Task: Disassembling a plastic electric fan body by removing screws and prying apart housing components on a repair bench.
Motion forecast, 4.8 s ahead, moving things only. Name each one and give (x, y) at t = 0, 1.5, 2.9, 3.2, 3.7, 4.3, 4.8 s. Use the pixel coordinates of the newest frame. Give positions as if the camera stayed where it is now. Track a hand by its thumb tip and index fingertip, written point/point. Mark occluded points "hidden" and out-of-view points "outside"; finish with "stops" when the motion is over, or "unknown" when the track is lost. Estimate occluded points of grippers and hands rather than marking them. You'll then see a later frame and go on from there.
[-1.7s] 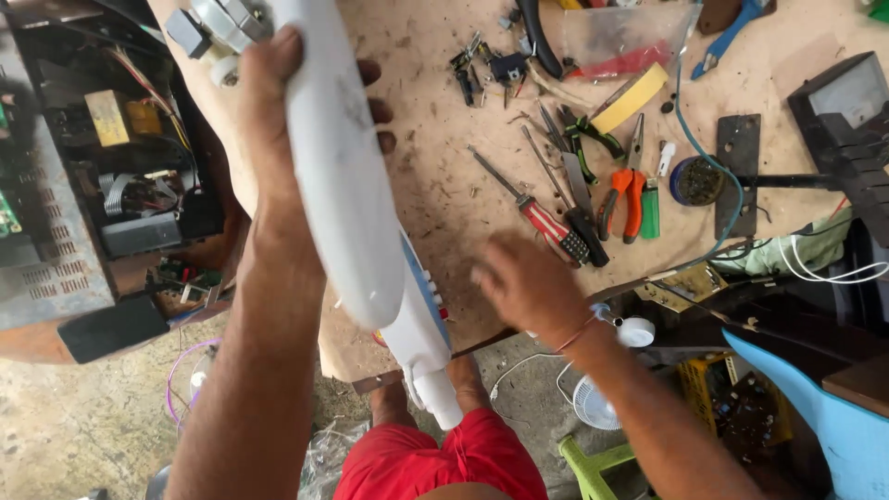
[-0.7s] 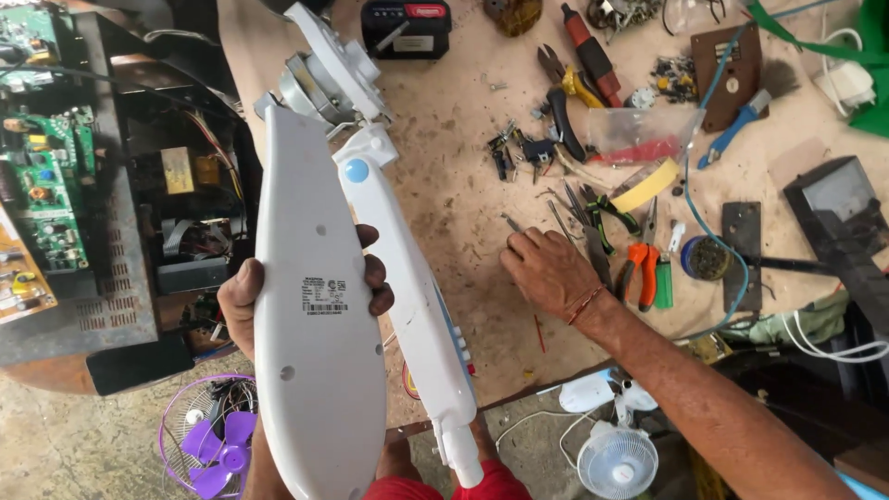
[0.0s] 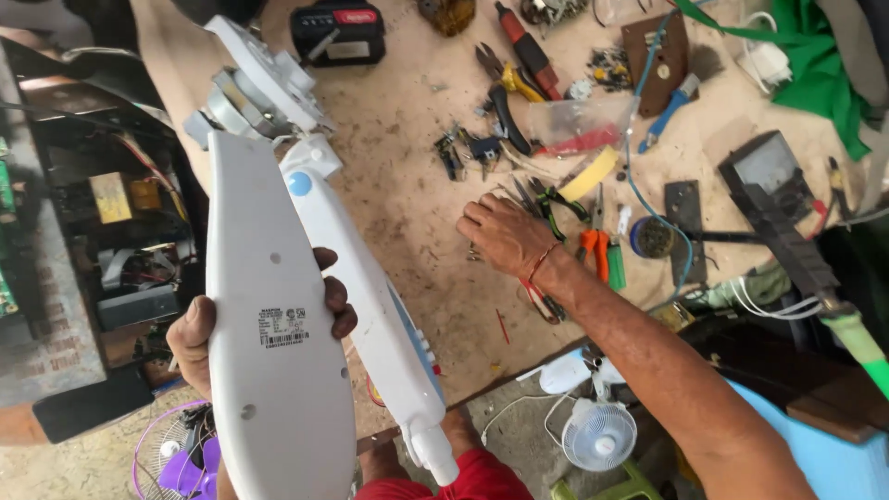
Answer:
white plastic fan back cover: (278, 326) (564, 463) (537, 377) stops
white and blue fan body with motor: (364, 285) (364, 285) (364, 285) (364, 285) (367, 285) (440, 315) (382, 50)
left hand: (201, 307)/(308, 240) (357, 357)/(354, 348) (277, 328)/(268, 314) (310, 300)/(317, 276) (303, 329)/(320, 299) (359, 244)/(381, 164) (350, 180)/(352, 167)
right hand: (473, 234)/(462, 226) (558, 499)/(547, 491) unknown

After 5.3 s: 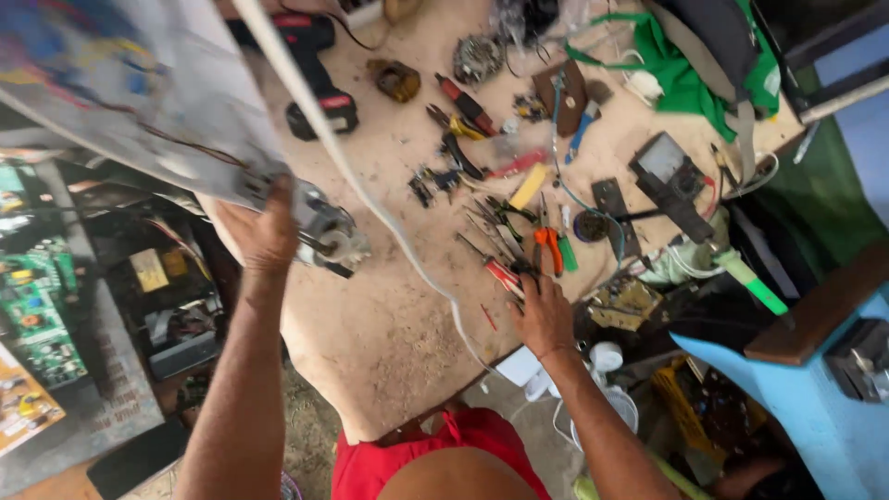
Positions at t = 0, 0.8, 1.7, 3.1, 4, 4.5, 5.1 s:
white and blue fan body with motor: (160, 104) (160, 160) (184, 182) (254, 122) (232, 151) (231, 203) (214, 139)
blue-handled paintbrush: (582, 128) (582, 128) (582, 128) (582, 128) (582, 128) (582, 128) (603, 109)
left hand: (297, 162)/(249, 153) (248, 183)/(247, 183) (252, 185)/(261, 170) (292, 216)/(267, 163) (312, 237)/(314, 240) (324, 225)/(317, 210) (313, 217)/(307, 212)
right hand: (513, 305)/(523, 276) (494, 316)/(509, 297) (521, 291)/(529, 280) (492, 324)/(497, 309) (528, 257)/(527, 247) (603, 169)/(597, 159) (607, 152)/(613, 138)

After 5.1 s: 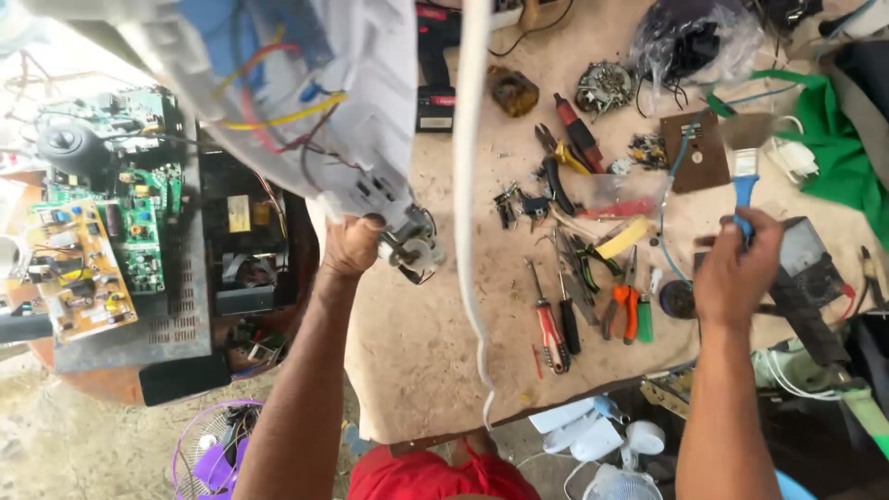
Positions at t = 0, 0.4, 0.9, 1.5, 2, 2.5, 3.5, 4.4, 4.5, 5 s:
white and blue fan body with motor: (326, 111) (407, 109) (376, 122) (394, 190) (324, 86) (350, 122) (301, 119) (216, 109) (202, 100) (243, 94)
blue-handled paintbrush: (745, 181) (434, 402) (467, 292) (561, 277) (531, 257) (531, 257) (509, 242) (446, 227) (405, 263) (439, 224)
left hand: (394, 214)/(390, 204) (410, 220)/(407, 165) (416, 232)/(400, 176) (399, 209)/(408, 181) (391, 209)/(390, 185) (414, 225)/(394, 179) (376, 207)/(376, 174) (309, 217)/(372, 190) (298, 210)/(372, 184) (314, 192)/(368, 168)
right hand: (735, 230)/(749, 216) (480, 474)/(464, 445) (457, 346)/(459, 339) (541, 338)/(566, 317) outside (572, 313)/(573, 299) (501, 244)/(501, 234) (426, 234)/(428, 223) (400, 249)/(402, 237) (415, 229)/(418, 228)

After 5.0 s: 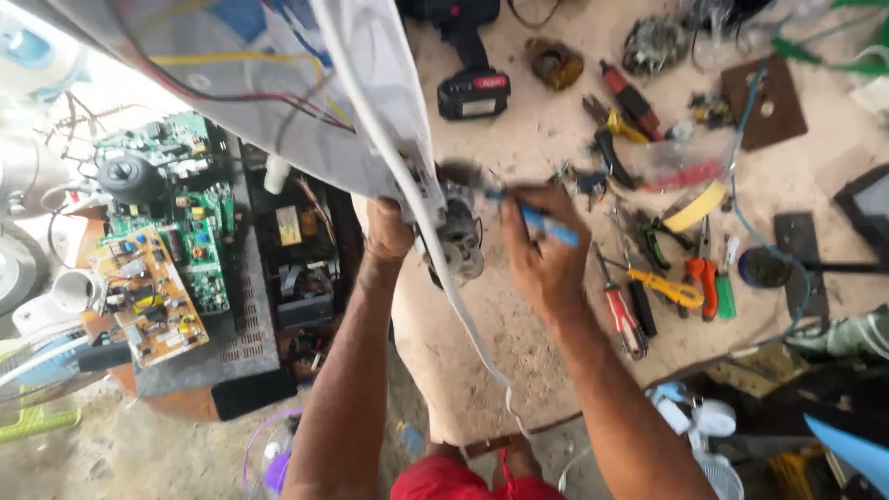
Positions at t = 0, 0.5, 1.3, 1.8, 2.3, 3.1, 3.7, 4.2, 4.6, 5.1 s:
white and blue fan body with motor: (306, 97) (363, 97) (443, 94) (427, 107) (395, 107) (431, 100) (581, 84) (608, 82) (608, 79) (618, 74)
blue-handled paintbrush: (517, 208) (482, 279) (469, 352) (519, 335) (535, 279) (496, 304) stops
yellow screwdriver: (660, 285) (660, 285) (660, 285) (660, 285) (660, 285) (682, 285) (509, 252) (491, 238) stops
left hand: (386, 190)/(430, 160) (435, 190)/(441, 158) (494, 196)/(462, 153) (493, 194)/(462, 157) (509, 210)/(475, 165) (487, 217)/(454, 149) (499, 238)/(467, 164) (508, 240)/(476, 174) stops
right hand: (491, 217)/(493, 216) (495, 285)/(488, 275) (476, 370)/(464, 338) (512, 347)/(511, 330) (539, 302)/(521, 288) (672, 300)/(702, 280) (537, 243)/(565, 196) (492, 226)/(525, 175) (503, 234)/(524, 188) (500, 246)/(524, 199)

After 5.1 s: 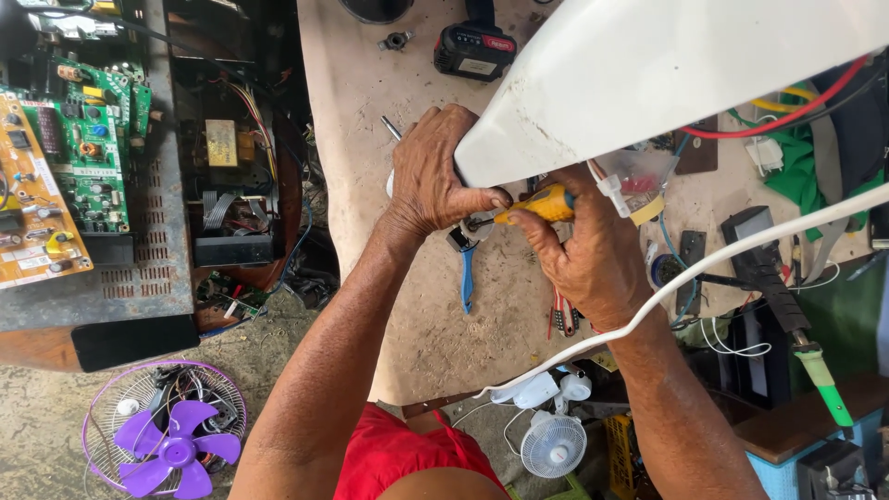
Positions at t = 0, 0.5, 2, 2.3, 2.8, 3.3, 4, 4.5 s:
white and blue fan body with motor: (653, 76) (682, 96) (710, 172) (698, 165) (677, 185) (691, 194) (692, 221) (700, 232)
yellow screwdriver: (536, 208) (506, 212) (517, 233) (517, 227) (535, 229) (534, 229) (530, 235) (534, 247)
left hand: (509, 211)/(477, 132) (507, 224)/(478, 145) (526, 238)/(481, 159) (522, 236)/(483, 159) (527, 223)/(498, 167) (527, 215)/(497, 163) (527, 230)/(501, 168) (536, 235)/(507, 168)
right hand: (519, 218)/(557, 175) (513, 197)/(533, 184) (537, 225)/(580, 191) (555, 230)/(577, 227) (601, 246)/(634, 218) (577, 248)/(603, 208) (556, 284)/(580, 219) (554, 270)/(593, 230)

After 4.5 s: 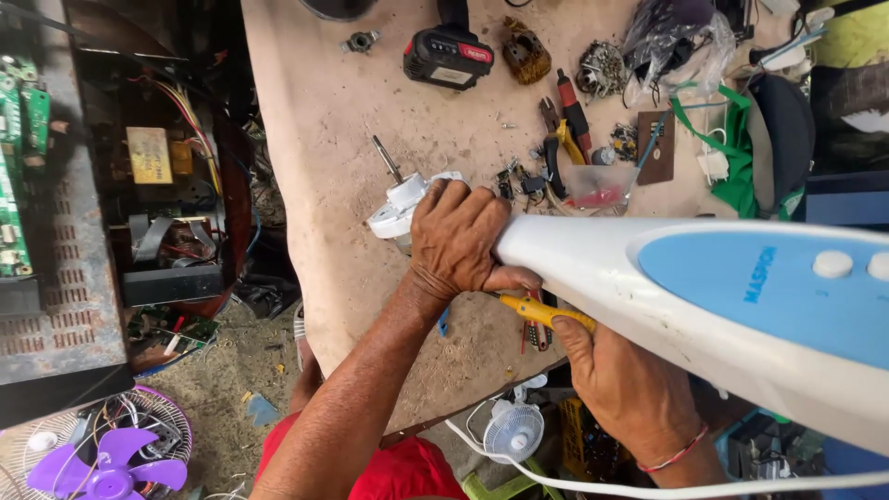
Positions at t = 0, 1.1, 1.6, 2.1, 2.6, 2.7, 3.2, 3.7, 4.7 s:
white and blue fan body with motor: (708, 299) (699, 291) (697, 304) (690, 299) (689, 289) (688, 291) (685, 282) (705, 254) (704, 264)
yellow screwdriver: (543, 312) (540, 314) (541, 314) (538, 308) (547, 306) (539, 308) (558, 316) (525, 309) (494, 314)
left hand: (539, 292)/(502, 212) (536, 287)/(499, 214) (538, 292)/(503, 218) (538, 295)/(500, 220) (536, 293)/(498, 218) (535, 294)/(499, 217) (536, 287)/(500, 212) (532, 275)/(499, 204) (539, 277)/(505, 206)
right hand: (553, 321)/(589, 276) (544, 346)/(577, 287) (549, 330)/(582, 288) (547, 311)/(590, 271) (555, 330)/(588, 291) (555, 329)/(590, 290) (557, 327)/(603, 273) (522, 329)/(543, 325) (516, 265)/(516, 265)

